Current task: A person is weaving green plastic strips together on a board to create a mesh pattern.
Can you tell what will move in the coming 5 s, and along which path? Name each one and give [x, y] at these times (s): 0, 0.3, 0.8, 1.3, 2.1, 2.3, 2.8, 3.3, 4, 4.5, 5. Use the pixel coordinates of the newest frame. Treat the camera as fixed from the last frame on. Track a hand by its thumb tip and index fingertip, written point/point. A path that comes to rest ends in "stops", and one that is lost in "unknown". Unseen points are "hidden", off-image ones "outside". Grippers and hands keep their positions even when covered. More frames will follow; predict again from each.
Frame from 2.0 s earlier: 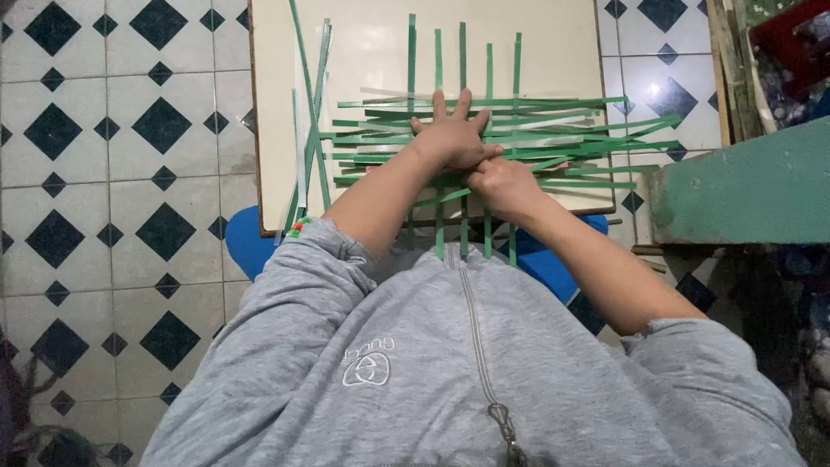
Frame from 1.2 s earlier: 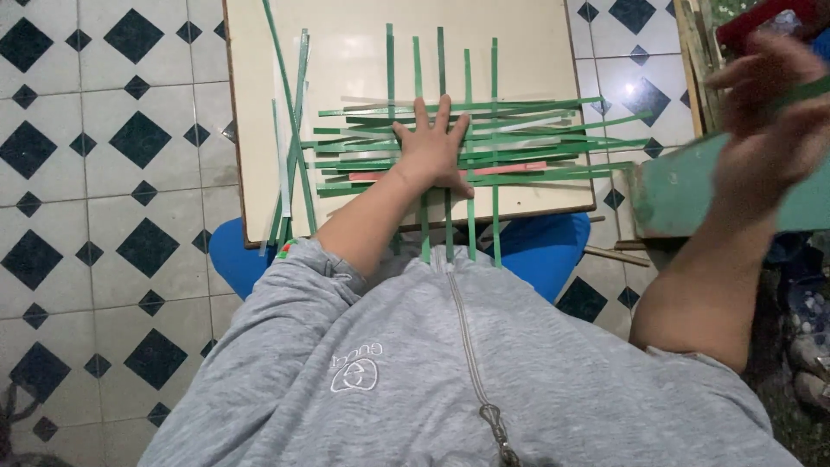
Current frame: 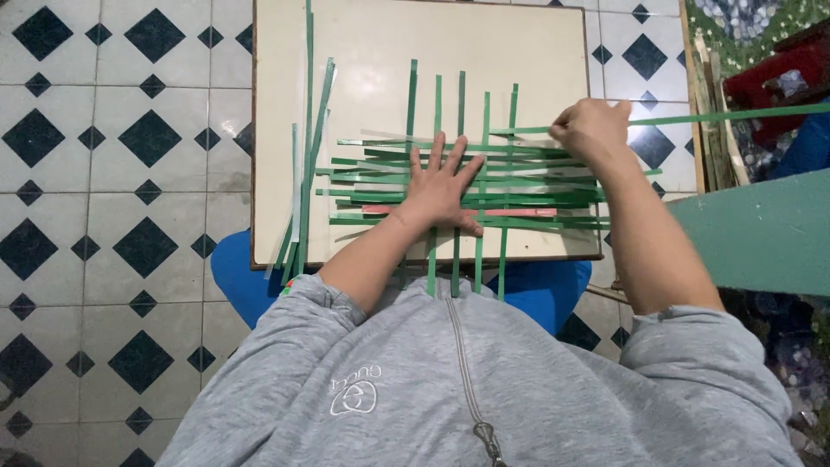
long green plastic strip: [664, 121] [642, 148] [628, 142] [597, 132] [584, 146] [590, 142] [589, 144] [601, 137] [583, 129] [544, 118] [468, 117]
right hand: [555, 130]/[553, 131] [527, 139]/[524, 122] [470, 132]/[464, 119] [465, 131]/[451, 107] [445, 115]/[444, 97] [455, 124]/[458, 123] [531, 129]/[529, 116] [600, 151]/[590, 130] [503, 122]/[497, 108] [420, 137]/[408, 113] [325, 95]/[313, 84]

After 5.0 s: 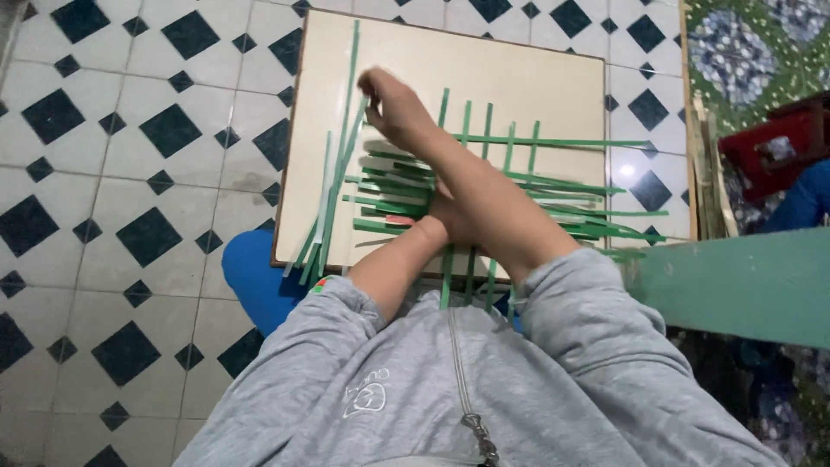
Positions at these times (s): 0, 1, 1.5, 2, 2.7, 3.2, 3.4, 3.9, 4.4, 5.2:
long green plastic strip: [508, 141] [506, 153] [504, 165] stops
translucent white plastic strip: [340, 166] [340, 166] [340, 166] [340, 166] [344, 163] [368, 113] [670, 91] [586, 159] [535, 200] [607, 183]
left hand: [501, 256]/[497, 185] [502, 254]/[500, 183] [501, 254]/[498, 182] [502, 264]/[482, 215] [497, 225]/[512, 182] [498, 248]/[508, 183] [501, 256]/[507, 181] [500, 258]/[504, 188] stops
right hand: [371, 107]/[364, 96] [486, 157]/[470, 142] [485, 160]/[465, 155] [472, 145]/[457, 135] [319, 185]/[321, 185] [337, 113]/[334, 110] [564, 44]/[568, 46] [545, 215]/[556, 204] [511, 220]/[530, 199] [582, 190]/[583, 189]

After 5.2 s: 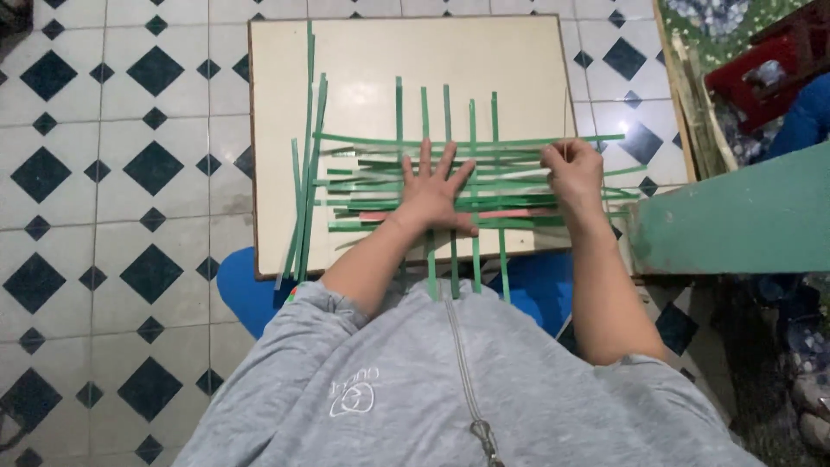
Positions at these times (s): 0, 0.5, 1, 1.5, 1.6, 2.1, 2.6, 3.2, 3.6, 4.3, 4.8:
translucent white plastic strip: [568, 140] [563, 143] [572, 150] [522, 213] [524, 220] [519, 256] [507, 264] [618, 232] [607, 245] [593, 251] [587, 256]
left hand: [475, 235]/[471, 164] [479, 233]/[471, 163] [477, 233]/[470, 162] [486, 162]/[509, 147] [502, 180]/[531, 160] [506, 219]/[534, 236] [505, 221]/[533, 232] [494, 224]/[491, 234] [490, 220]/[489, 237] [482, 214]/[491, 239] [480, 219]/[487, 238]
right hand: [545, 151]/[546, 150] [526, 161]/[528, 163] [533, 167]/[528, 165] [491, 250]/[487, 165] [493, 261]/[480, 177] [489, 285]/[476, 229] [482, 296]/[470, 239] [513, 256]/[483, 225] [508, 277]/[481, 223] [495, 284]/[486, 229] [490, 290]/[481, 233]

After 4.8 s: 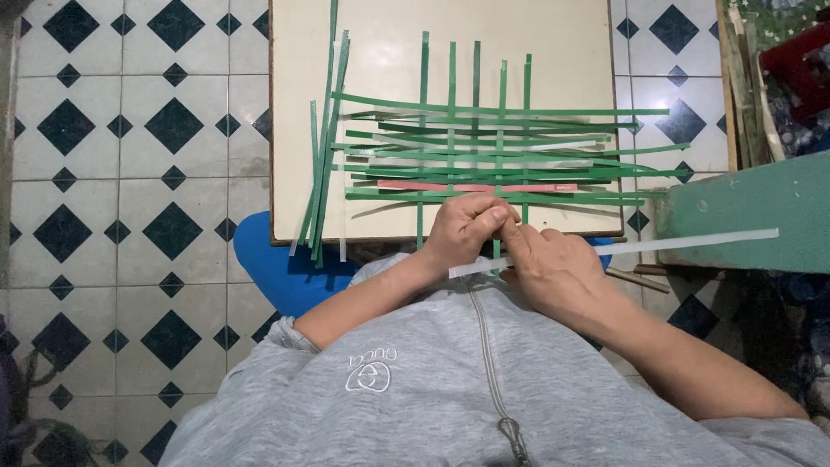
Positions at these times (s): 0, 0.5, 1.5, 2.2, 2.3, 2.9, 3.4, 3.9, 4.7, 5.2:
translucent white plastic strip: [617, 248] [606, 244] [551, 258] [685, 124] [678, 109] [629, 109] [579, 107] [576, 107] [560, 99] [562, 107]
left hand: [507, 202]/[513, 222] [512, 203]/[515, 224] [533, 220]/[555, 206] [525, 186]/[503, 127] [522, 193]/[498, 128] [519, 193]/[495, 129] stops
right hand: [510, 275]/[506, 216] [505, 275]/[507, 221] [573, 306]/[530, 210] [591, 96]/[578, 87] [581, 92]/[567, 86] [526, 99]/[519, 86] [482, 100]/[477, 88] [475, 101]/[470, 88] [473, 92]/[460, 68] [506, 74]/[510, 63]

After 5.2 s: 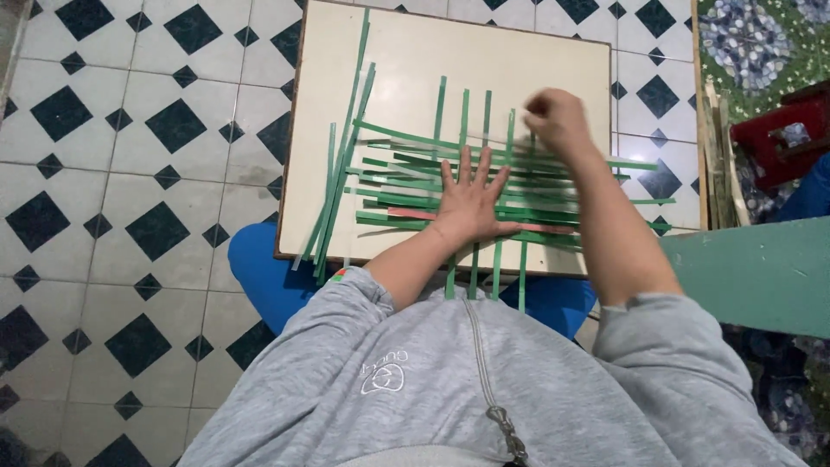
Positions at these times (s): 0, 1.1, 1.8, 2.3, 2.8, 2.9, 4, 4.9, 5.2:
translucent white plastic strip: [571, 156] [595, 151] [528, 138] [524, 138] [527, 130] [527, 128] [497, 138] [507, 143] [507, 148]
left hand: [526, 229]/[506, 170] [532, 230]/[511, 167] [530, 231]/[509, 168] [526, 230]/[506, 172] [528, 228]/[504, 170] [526, 227]/[503, 169] [527, 231]/[506, 179] [426, 209]/[438, 139] [431, 220]/[452, 142]
right hand: [522, 119]/[526, 109] [620, 145]/[615, 147] [452, 131]/[451, 128] [449, 129]/[453, 129] [461, 100]/[466, 100] [463, 97]/[468, 97] [428, 131]/[425, 127] [550, 210]/[542, 151] [548, 218]/[543, 148]

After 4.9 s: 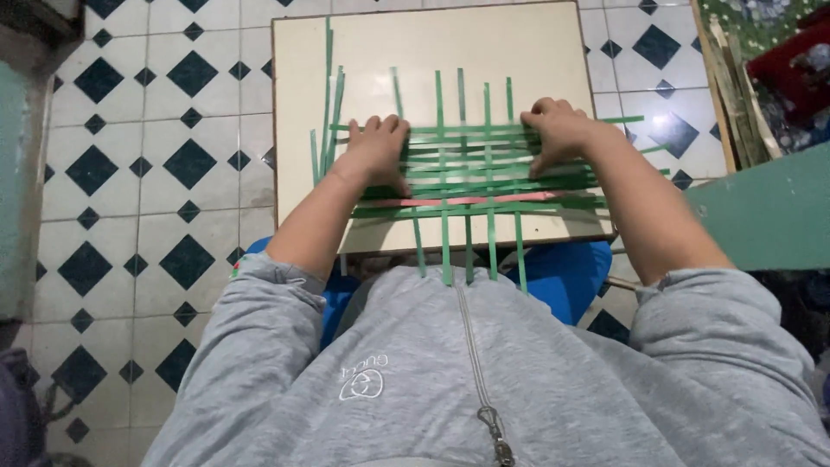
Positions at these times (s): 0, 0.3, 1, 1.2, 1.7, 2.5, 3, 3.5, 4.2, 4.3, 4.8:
left hand: [407, 197]/[409, 127] [411, 205]/[419, 127] [411, 232]/[434, 149] [413, 231]/[440, 152] [413, 201]/[410, 118] [411, 202]/[406, 126] [429, 193]/[422, 120] [406, 240]/[395, 242] [448, 216]/[441, 181] [478, 227]/[471, 179] [482, 211]/[477, 164]
right hand: [532, 178]/[516, 120] [529, 185]/[513, 117] [527, 224]/[502, 137] [527, 221]/[499, 137] [515, 161]/[511, 83] [521, 164]/[511, 119] [526, 157]/[520, 102] [536, 249]/[537, 227] [523, 249]/[529, 215] stops

